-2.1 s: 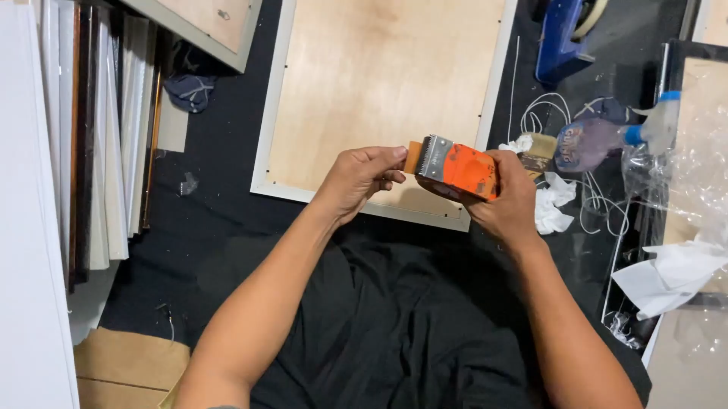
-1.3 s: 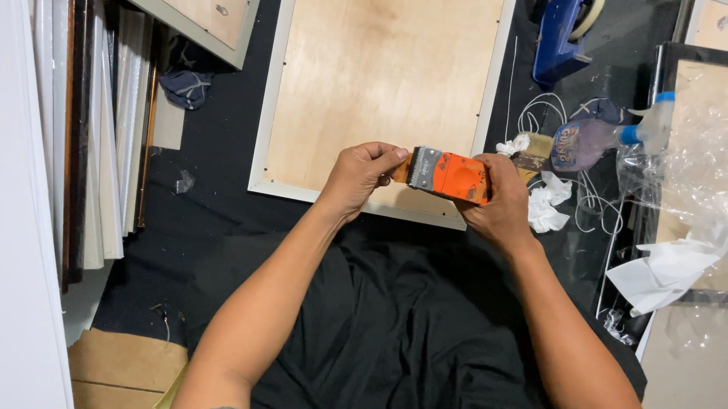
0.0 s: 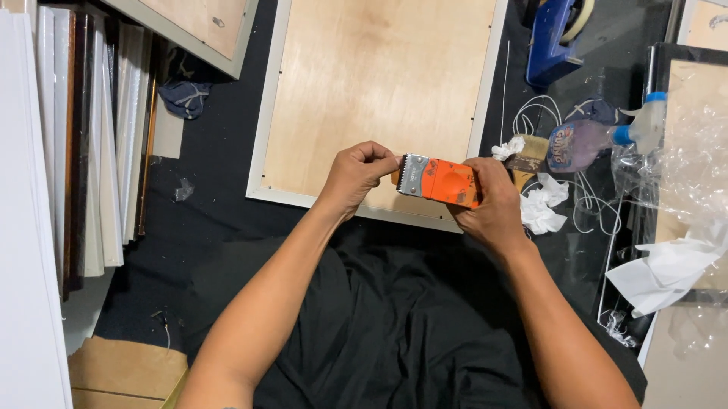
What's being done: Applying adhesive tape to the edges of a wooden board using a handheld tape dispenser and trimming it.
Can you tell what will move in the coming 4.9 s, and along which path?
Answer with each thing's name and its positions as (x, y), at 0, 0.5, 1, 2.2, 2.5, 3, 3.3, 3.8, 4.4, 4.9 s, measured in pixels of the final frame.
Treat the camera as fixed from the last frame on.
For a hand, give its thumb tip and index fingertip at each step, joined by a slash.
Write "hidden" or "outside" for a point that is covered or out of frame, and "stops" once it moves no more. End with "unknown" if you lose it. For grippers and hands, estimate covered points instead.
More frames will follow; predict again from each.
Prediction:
left hand: (403, 162)/(395, 162) (387, 145)/(381, 157) (397, 157)/(397, 161) (391, 157)/(395, 153) (388, 158)/(394, 150) (396, 161)/(398, 164) (398, 161)/(400, 165) stops

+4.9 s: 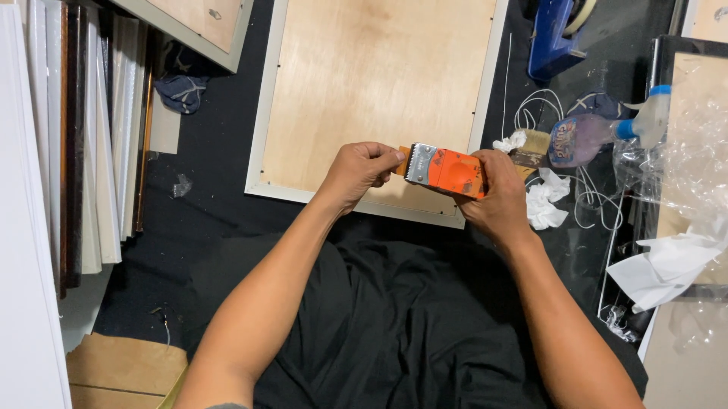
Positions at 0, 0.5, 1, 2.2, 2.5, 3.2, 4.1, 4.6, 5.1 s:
left hand: (401, 159)/(400, 161) (402, 159)/(399, 162) (405, 159)/(398, 161) (392, 149)/(389, 153) (384, 142)/(382, 148) (405, 157)/(401, 165) stops

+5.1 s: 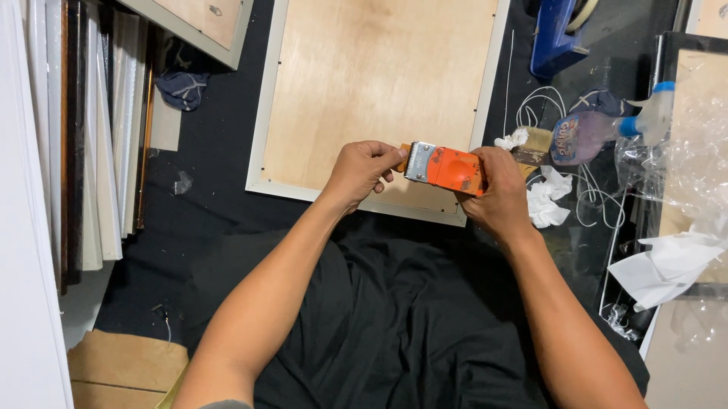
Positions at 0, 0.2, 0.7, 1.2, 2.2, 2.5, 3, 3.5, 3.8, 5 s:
orange handheld tape dispenser with brown tape: (448, 168) (447, 168) (448, 168) (446, 169) (428, 172) (409, 177) (343, 178) (329, 174) (322, 175) (397, 187)
left hand: (404, 153)/(400, 159) (404, 155)/(401, 159) (404, 157)/(402, 158) (402, 155)/(399, 158) (372, 147)/(372, 152) (300, 147)/(302, 148) (243, 152)/(246, 153) (248, 157)/(246, 148) (251, 166)/(248, 161) (290, 151)/(291, 158)
right hand: (457, 174)/(468, 159) (457, 174)/(467, 158) (454, 173)/(468, 157) (452, 174)/(466, 157) (424, 193)/(432, 142) (407, 201)/(411, 148) (361, 204)/(342, 152) (348, 195)/(330, 154) (344, 194)/(324, 157) (421, 216)/(402, 165)

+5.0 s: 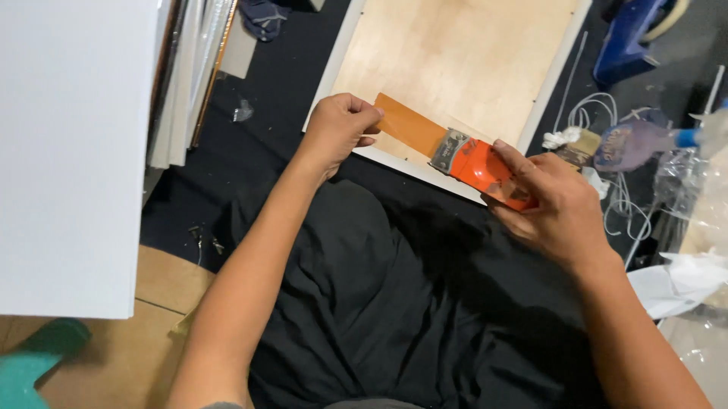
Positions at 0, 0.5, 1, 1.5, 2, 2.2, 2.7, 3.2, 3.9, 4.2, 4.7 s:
orange handheld tape dispenser with brown tape: (483, 168) (579, 220) (588, 217) (594, 208) (589, 207) (586, 207) (586, 209) (595, 206) (584, 209) (587, 208) (585, 203)
left hand: (379, 112)/(376, 120) (469, 160)/(465, 162) (472, 155)/(469, 165) (482, 180)/(485, 202) (501, 187)/(511, 211) (500, 186)/(507, 203) (500, 194)/(499, 202) (496, 194)/(495, 204) (499, 190)/(502, 199) (493, 191)/(496, 197) (489, 190)/(488, 194)
right hand: (498, 202)/(498, 147) (591, 250)/(596, 194) (597, 249)/(605, 193) (606, 241)/(619, 184) (600, 237)/(613, 182) (598, 239)/(610, 183) (599, 242)/(609, 183) (606, 233)/(623, 180) (599, 244)/(610, 183) (601, 239)/(611, 183) (592, 229)/(611, 181)

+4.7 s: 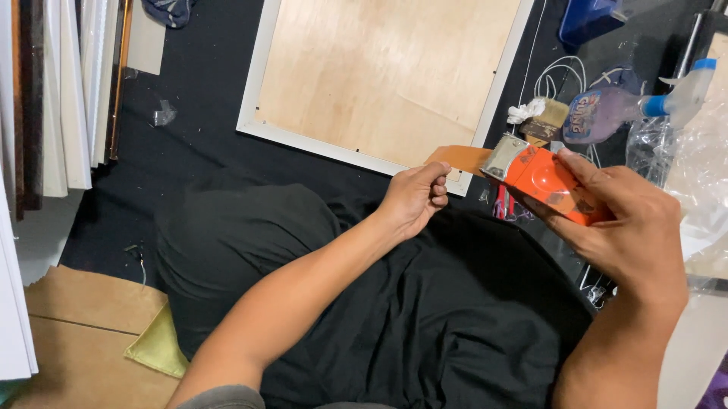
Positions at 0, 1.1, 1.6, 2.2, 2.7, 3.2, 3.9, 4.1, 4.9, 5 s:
orange handheld tape dispenser with brown tape: (543, 180) (573, 172) (571, 173) (563, 166) (569, 168) (569, 167) (539, 181) (542, 182) (437, 166) (411, 153)
left hand: (444, 167)/(443, 172) (411, 134)/(411, 142) (162, 121)/(155, 129) (178, 151)/(78, 65) (269, 84)/(219, 101) (223, 91)/(217, 92) (441, 142)/(436, 161) (430, 141)/(428, 147) (323, 114)/(323, 97) (300, 104)/(299, 98)
right hand: (551, 209)/(570, 154) (572, 199)/(610, 144) (561, 197)/(604, 144) (549, 195)/(595, 135) (561, 193)/(608, 138) (560, 193)/(603, 137) (547, 213)/(568, 151) (554, 217)/(571, 154) (453, 195)/(451, 142) (426, 183)/(423, 130)

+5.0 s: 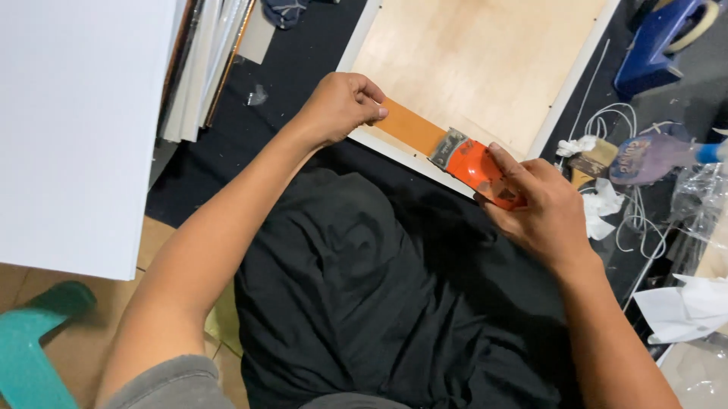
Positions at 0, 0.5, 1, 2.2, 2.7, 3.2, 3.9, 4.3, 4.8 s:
orange handheld tape dispenser with brown tape: (477, 168) (404, 140) (387, 133) (378, 129) stops
left hand: (381, 113)/(380, 108) (327, 97)/(325, 96) (312, 102)/(304, 82) stops
right hand: (485, 197)/(492, 148) (417, 167)/(413, 118) (404, 158)/(396, 114) (394, 151)/(387, 110) stops

